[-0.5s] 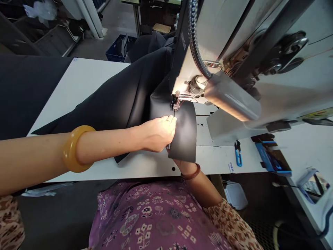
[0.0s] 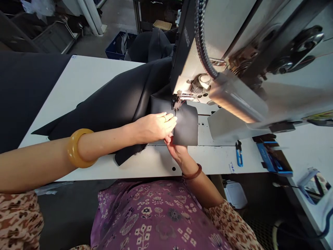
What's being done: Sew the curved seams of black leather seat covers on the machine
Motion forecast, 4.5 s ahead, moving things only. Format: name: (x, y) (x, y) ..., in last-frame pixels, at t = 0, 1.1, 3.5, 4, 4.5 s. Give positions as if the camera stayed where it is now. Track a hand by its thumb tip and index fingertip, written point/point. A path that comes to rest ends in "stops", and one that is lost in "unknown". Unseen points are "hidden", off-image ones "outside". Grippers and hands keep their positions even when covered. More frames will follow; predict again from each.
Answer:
black leather seat cover: (130, 101) (118, 102) (128, 116) (128, 120) (127, 114)
left hand: (168, 129)/(172, 128) (165, 105)/(169, 109) (128, 54)/(135, 58) (139, 75)/(144, 79) (142, 78)/(142, 84)

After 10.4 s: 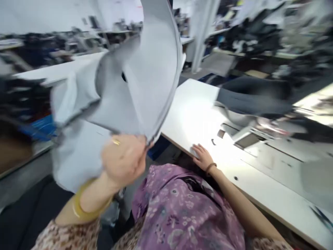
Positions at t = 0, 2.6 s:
black seat cover with gray backing: (125, 97) (210, 125)
left hand: (145, 147)/(143, 142) (260, 198)/(240, 189)
right hand: (194, 158)/(191, 149) (257, 136)/(251, 129)

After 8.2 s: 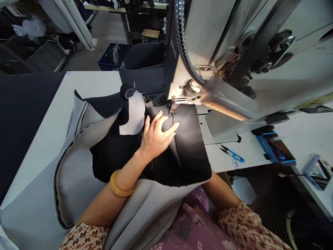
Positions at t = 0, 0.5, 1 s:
blue thread snips: (233, 154) (233, 154) (223, 152)
left hand: (173, 133)/(177, 125) (155, 103)/(161, 105) (164, 102)/(164, 102)

